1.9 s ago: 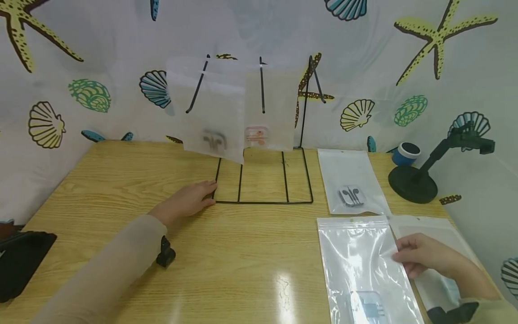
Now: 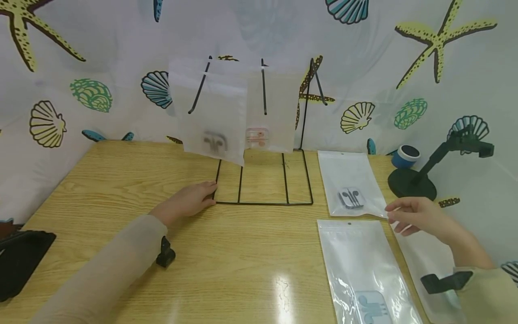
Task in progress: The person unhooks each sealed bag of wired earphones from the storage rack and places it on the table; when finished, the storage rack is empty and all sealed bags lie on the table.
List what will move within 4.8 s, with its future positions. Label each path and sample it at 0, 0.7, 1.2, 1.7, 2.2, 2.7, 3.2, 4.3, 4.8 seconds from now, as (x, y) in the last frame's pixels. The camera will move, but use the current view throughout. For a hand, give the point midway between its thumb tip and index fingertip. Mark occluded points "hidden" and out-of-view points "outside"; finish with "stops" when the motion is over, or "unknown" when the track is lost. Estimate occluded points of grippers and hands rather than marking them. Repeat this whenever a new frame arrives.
clear bag of pink earphones: (267, 110) (267, 110) (267, 110) (267, 110) (267, 110) (266, 110) (267, 111) (268, 116) (270, 124)
right hand: (361, 208) (327, 169) (305, 142) (287, 121) (278, 108) (275, 108) (276, 111) (279, 116) (279, 123)

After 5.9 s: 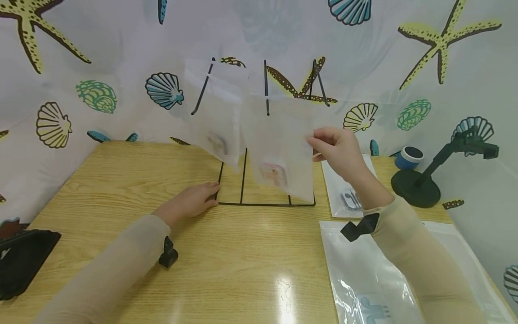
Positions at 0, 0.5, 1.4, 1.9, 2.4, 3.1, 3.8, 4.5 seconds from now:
clear bag of pink earphones: (275, 146) (278, 154) (284, 171) (286, 204) (282, 237) (284, 269) (283, 273) (280, 272)
right hand: (289, 142) (292, 150) (299, 162) (300, 187) (298, 212) (297, 230) (296, 231) (302, 201)

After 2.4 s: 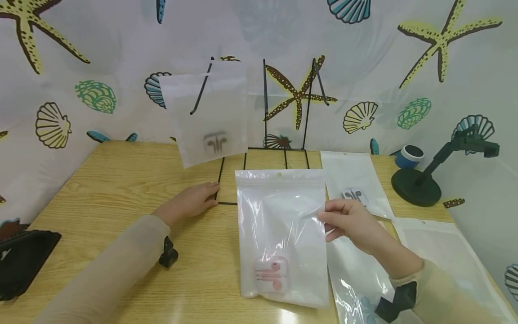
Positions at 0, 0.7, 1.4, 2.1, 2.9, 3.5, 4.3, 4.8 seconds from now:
clear bag of pink earphones: (282, 237) (284, 269) (283, 272) stops
right hand: (298, 211) (297, 229) (296, 231) (302, 201) (291, 192) (288, 199) stops

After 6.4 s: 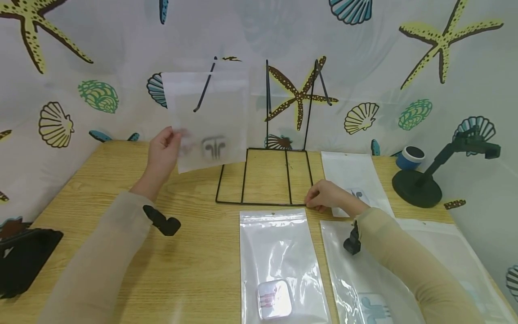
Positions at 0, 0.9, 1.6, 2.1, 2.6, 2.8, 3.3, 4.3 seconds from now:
frosted bag of black earphones: (208, 121) (205, 133) (200, 150) (195, 162) (186, 183) (184, 193) (190, 212) (183, 243)
left hand: (178, 136) (174, 145) (167, 159) (160, 170) (153, 186) (151, 195) (158, 209) (155, 229)

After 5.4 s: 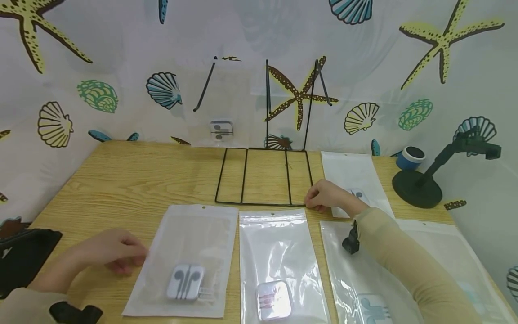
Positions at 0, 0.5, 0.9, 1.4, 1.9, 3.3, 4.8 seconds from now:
glossy clear bag of black earphones: (217, 107) (217, 107) (217, 107) (217, 107) (217, 107) (216, 109) (211, 122)
left hand: (146, 246) (153, 207) (171, 163) (177, 122) (175, 107) (181, 112) (177, 121)

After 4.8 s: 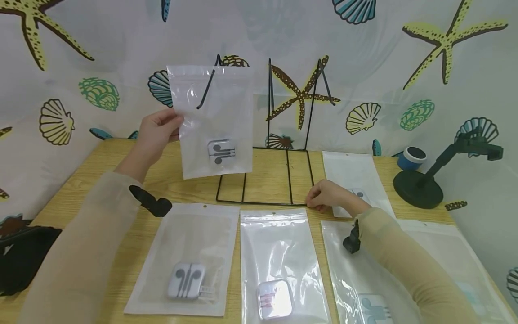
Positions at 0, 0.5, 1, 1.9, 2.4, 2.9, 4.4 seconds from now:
glossy clear bag of black earphones: (213, 121) (211, 131) (205, 140) (193, 161) (152, 145) (131, 142) hidden
left hand: (179, 119) (177, 125) (172, 131) (158, 148) (118, 140) (98, 141) unknown

